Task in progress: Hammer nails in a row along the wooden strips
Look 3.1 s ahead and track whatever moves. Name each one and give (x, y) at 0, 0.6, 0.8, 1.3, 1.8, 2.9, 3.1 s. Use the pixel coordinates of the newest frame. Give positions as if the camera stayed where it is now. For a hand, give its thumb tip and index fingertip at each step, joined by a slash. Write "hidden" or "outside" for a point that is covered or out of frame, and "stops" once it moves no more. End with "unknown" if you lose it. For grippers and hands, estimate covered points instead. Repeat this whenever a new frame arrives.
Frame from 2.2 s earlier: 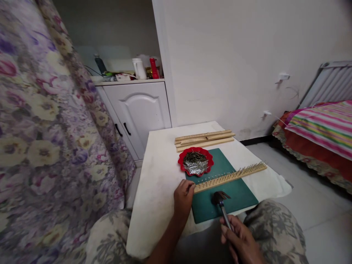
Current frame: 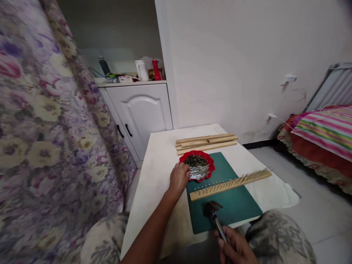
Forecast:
claw hammer: (218, 224) (217, 223) (217, 224) (221, 221) (228, 220) (225, 222) (224, 221)
steel nail: hidden hidden hidden (192, 186) (217, 237) (196, 193) (197, 195)
left hand: (188, 172)/(191, 173) (189, 170)/(191, 173) (189, 170)/(191, 172) (191, 190)/(195, 192) (211, 235)/(210, 237) (194, 195)/(196, 197) (196, 195)/(198, 198)
right hand: (218, 237)/(215, 239) (216, 237)/(215, 239) (216, 239)/(214, 239) (217, 234)/(218, 237) (222, 233)/(222, 230) (221, 231)/(221, 236) (220, 231)/(221, 235)

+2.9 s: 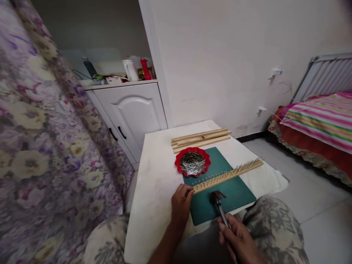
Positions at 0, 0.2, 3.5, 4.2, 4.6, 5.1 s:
steel nail: hidden hidden (188, 186) (212, 226) (203, 215) (188, 188)
left hand: (192, 190)/(194, 192) (193, 190)/(196, 193) (189, 188)/(190, 189) (215, 232)/(213, 231) (203, 216)/(203, 218) (188, 189)/(191, 190)

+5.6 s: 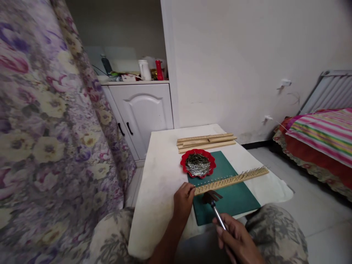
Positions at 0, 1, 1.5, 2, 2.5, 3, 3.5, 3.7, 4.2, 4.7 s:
claw hammer: (217, 213) (210, 209) (215, 216) (215, 216) (214, 216) (224, 211) (230, 211) (230, 211) (225, 213) (224, 213)
steel nail: hidden hidden hidden hidden hidden (202, 190) (217, 225) (217, 224) (194, 191) (195, 190)
left hand: (194, 189)/(196, 191) (194, 188)/(195, 189) (188, 173)/(191, 173) (195, 171)/(196, 172) (195, 168)/(195, 170) (200, 195)/(203, 197) (218, 228)/(215, 228) (218, 227)/(216, 227) (194, 194)/(195, 196) (194, 191)/(196, 194)
right hand: (214, 226)/(213, 225) (208, 220)/(208, 221) (213, 229)/(211, 231) unknown

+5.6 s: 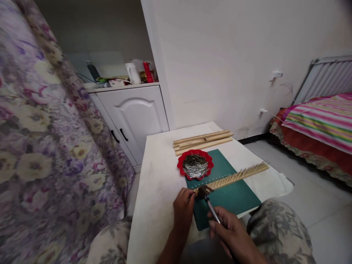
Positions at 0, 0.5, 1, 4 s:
claw hammer: (211, 208) (204, 205) (223, 219) hidden
wooden strip studded with nails: (232, 180) (232, 180) (232, 180) (157, 158)
left hand: (194, 194)/(196, 197) (191, 197)/(195, 199) (195, 198)/(192, 189) (152, 173)/(151, 174)
right hand: (208, 219)/(209, 218) (202, 216)/(201, 214) (219, 235)/(219, 235) unknown

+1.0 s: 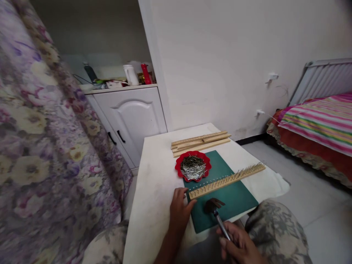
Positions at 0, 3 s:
wooden strip studded with nails: (228, 181) (154, 161)
left hand: (192, 201)/(189, 192) (149, 175)/(148, 177)

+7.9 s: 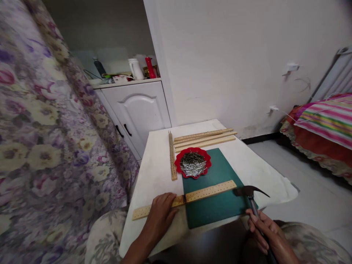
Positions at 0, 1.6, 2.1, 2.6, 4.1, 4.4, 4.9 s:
claw hammer: (253, 207) hidden hidden (263, 203) (257, 188) (257, 187) (251, 185)
steel nail: hidden hidden hidden (211, 171) (233, 178) stops
left hand: (175, 210)/(177, 196) (200, 166)/(200, 166) (198, 164)/(198, 165) (212, 171)/(211, 175) (232, 178)/(232, 180) (231, 179)/(232, 181) (232, 180)/(234, 182)

